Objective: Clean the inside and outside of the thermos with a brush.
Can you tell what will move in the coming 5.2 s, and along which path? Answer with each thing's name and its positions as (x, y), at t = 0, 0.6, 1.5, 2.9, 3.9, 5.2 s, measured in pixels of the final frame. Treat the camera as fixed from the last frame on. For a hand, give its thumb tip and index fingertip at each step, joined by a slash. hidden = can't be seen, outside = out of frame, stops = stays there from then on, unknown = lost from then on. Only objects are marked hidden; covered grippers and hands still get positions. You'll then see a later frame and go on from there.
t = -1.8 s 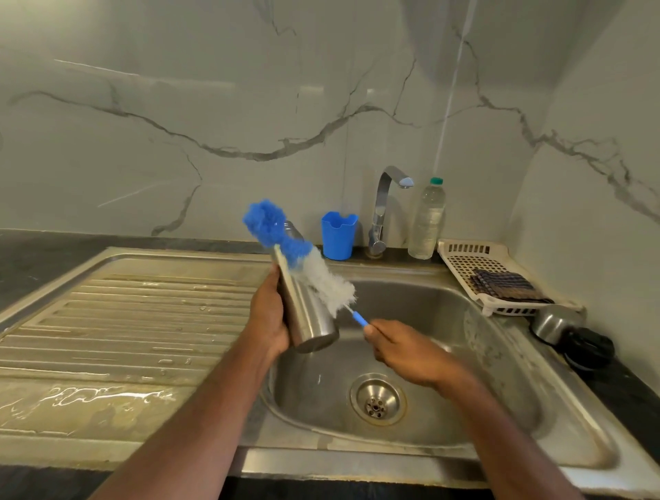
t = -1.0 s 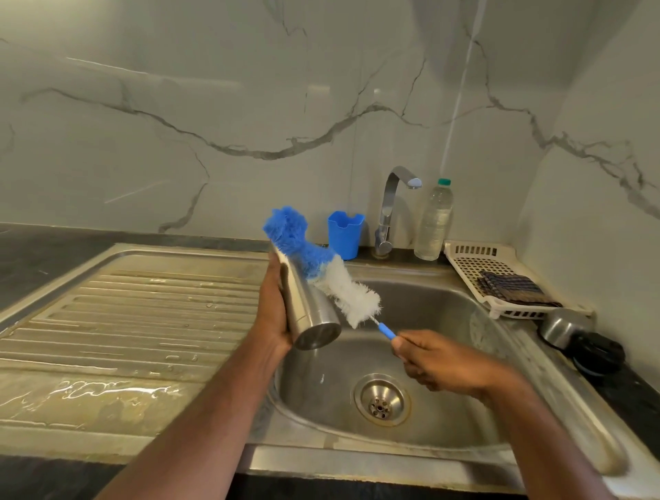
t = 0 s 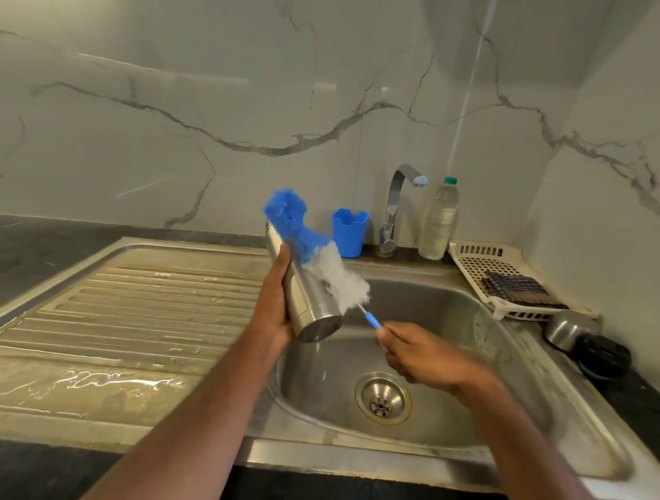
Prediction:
stainless steel thermos: (303, 289) (328, 290) (346, 302) (349, 294) (301, 249) (296, 253)
blue and white bottle brush: (327, 263) (340, 230) (350, 243) (391, 212) (417, 266) (390, 268)
left hand: (294, 246)/(314, 254) (314, 258)/(332, 272) (332, 269)/(337, 278) (358, 330)/(340, 290) (308, 277)/(288, 233) (298, 284)/(279, 244)
right hand: (376, 327)/(386, 350) (366, 295)/(368, 317) (377, 321)/(380, 327) (435, 285)/(418, 297) (486, 330)/(494, 362) (448, 330)/(458, 365)

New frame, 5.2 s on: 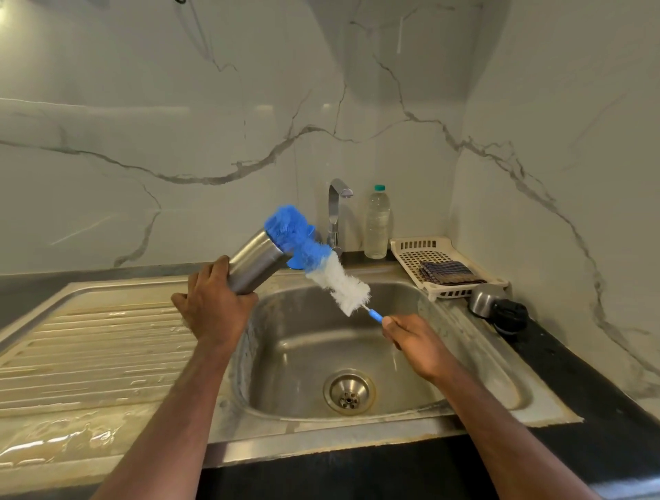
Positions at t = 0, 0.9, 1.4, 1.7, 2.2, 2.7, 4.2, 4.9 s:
stainless steel thermos: (245, 271) (252, 269) (258, 262) (279, 275) (251, 278) (283, 300) (274, 302) (282, 304)
blue and white bottle brush: (329, 271) (339, 265) (347, 261) (336, 262) (310, 282) (291, 262) (295, 279) (295, 267)
left hand: (251, 299)/(228, 265) (256, 299)/(235, 265) (274, 285)/(246, 256) (304, 286)/(278, 268) (261, 271)/(257, 272) (281, 280)/(285, 286) (267, 269)/(283, 281) (275, 277)/(289, 289)
right hand: (385, 316)/(395, 344) (392, 311)/(397, 338) (397, 308)/(405, 335) (381, 312)/(389, 341) (369, 316)/(373, 333) (339, 305)/(342, 326) (346, 319)/(359, 339) (335, 313)/(341, 334)

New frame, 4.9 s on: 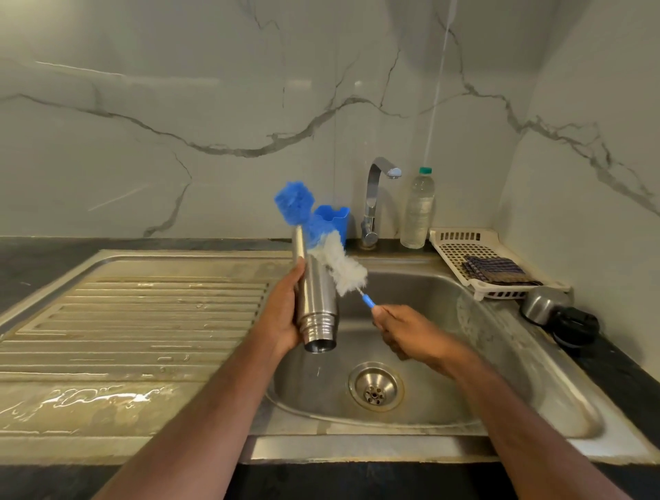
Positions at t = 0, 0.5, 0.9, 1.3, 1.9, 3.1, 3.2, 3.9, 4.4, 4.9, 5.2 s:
stainless steel thermos: (316, 291) (310, 294) (298, 272) (306, 292) (322, 295) (336, 296) (334, 293) (346, 294) (333, 291) (349, 299) (350, 299)
blue and white bottle brush: (332, 252) (329, 267) (337, 264) (330, 265) (339, 234) (332, 225) (298, 269) (360, 231) (346, 242) (352, 231) (355, 234)
left hand: (310, 261)/(323, 275) (309, 258)/(321, 271) (298, 260)/(300, 262) (311, 263)/(315, 269) (325, 266)/(335, 279) (358, 297)/(330, 265) (355, 304)/(333, 278) (350, 325)/(338, 268) (347, 321)/(331, 267) (360, 331)/(348, 275) (358, 333)/(347, 276)
right hand: (373, 305)/(379, 330) (378, 323)/(388, 345) (381, 319)/(391, 341) (378, 323)/(389, 346) (371, 296)/(373, 319) (370, 290)/(374, 313) (365, 304)/(368, 322) (409, 285)/(409, 308) (406, 289)/(411, 317) (406, 283)/(414, 309) (408, 284)/(416, 311)

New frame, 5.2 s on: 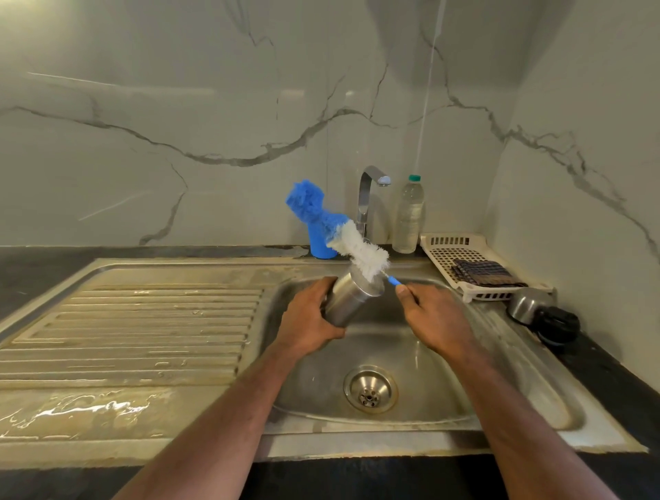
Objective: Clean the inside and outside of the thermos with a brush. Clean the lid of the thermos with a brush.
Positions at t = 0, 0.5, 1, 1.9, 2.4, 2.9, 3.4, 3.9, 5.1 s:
stainless steel thermos: (343, 302) (321, 288) (201, 214) (210, 223) stops
blue and white bottle brush: (348, 239) (349, 258) (259, 258) (268, 258) (286, 255) (465, 266) (561, 258) (568, 247) (350, 269)
black thermos lid: (556, 326) (556, 326) (556, 326) (556, 326) (556, 326) (556, 326) (566, 326) (554, 315) (323, 282)
left hand: (351, 335)/(340, 280) (344, 300)/(309, 267) (228, 224)/(186, 210) (228, 235)/(199, 216) (253, 267)/(235, 264) (415, 298)/(399, 304) (565, 341)/(545, 304) (574, 333)/(556, 303) (349, 289)/(331, 277)
right hand: (399, 287)/(406, 312) (389, 292)/(391, 308) (304, 280)/(310, 289) (304, 280)/(311, 287) (326, 281)/(331, 288) (534, 321)/(533, 327) (609, 322)/(595, 333) (616, 322)/(603, 336) (410, 298)/(422, 318)

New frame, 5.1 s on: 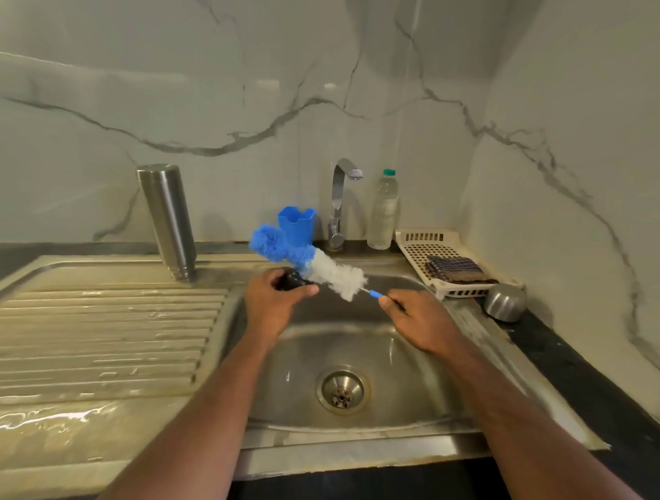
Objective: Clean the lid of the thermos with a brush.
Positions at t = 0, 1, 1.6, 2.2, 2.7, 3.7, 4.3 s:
blue and white bottle brush: (320, 267) (321, 289) (326, 289) (326, 289) (322, 279) stops
black thermos lid: (292, 280) (268, 283) (247, 268) (249, 269) (265, 276) (260, 271) (257, 267)
left hand: (319, 288)/(301, 275) (270, 300)/(266, 276) (257, 280)/(247, 263) (265, 282)/(254, 263) (275, 295)/(264, 266) (272, 286)/(261, 261) (269, 281)/(258, 257)
right hand: (382, 296)/(394, 317) (371, 326)/(371, 338) (375, 315)/(379, 334) (377, 315)/(383, 334) (371, 311)/(376, 330) (369, 313)/(380, 336) (372, 311)/(384, 335)

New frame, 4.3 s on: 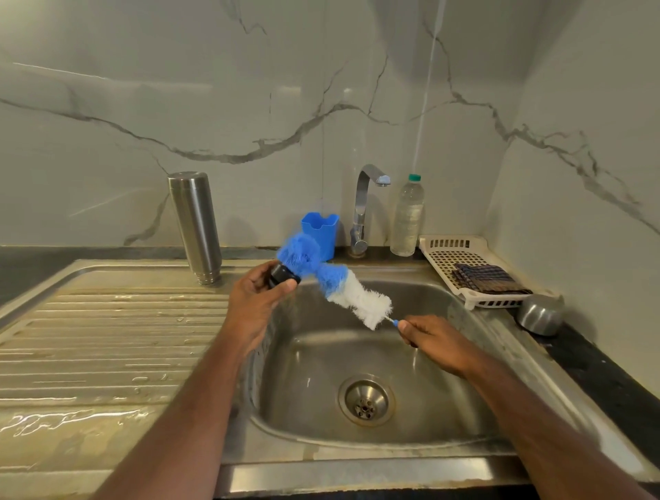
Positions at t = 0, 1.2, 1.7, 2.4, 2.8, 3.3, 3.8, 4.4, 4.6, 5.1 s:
blue and white bottle brush: (349, 289) (353, 289) (342, 293) (345, 283) (350, 290) (349, 289) (332, 284) (340, 280) (352, 289) (343, 282)
black thermos lid: (284, 274) (290, 277) (280, 285) (290, 280) (295, 269) (274, 271) (296, 286) (302, 282) (281, 272) (300, 281)
left hand: (295, 289)/(284, 264) (304, 293)/(291, 268) (304, 297)/(282, 275) (309, 293)/(285, 270) (306, 279)/(290, 259) (264, 263)/(283, 270) (287, 274)/(300, 282) (306, 282)/(302, 276) (293, 278)/(283, 268) (310, 298)/(298, 270)
right hand: (400, 321)/(412, 346) (402, 321)/(418, 346) (393, 322)/(407, 344) (393, 318)/(406, 341) (399, 320)/(412, 346) (398, 320)/(411, 343) (380, 319)/(393, 340) (387, 318)/(399, 340) (402, 320)/(413, 342) (390, 318)/(398, 344)

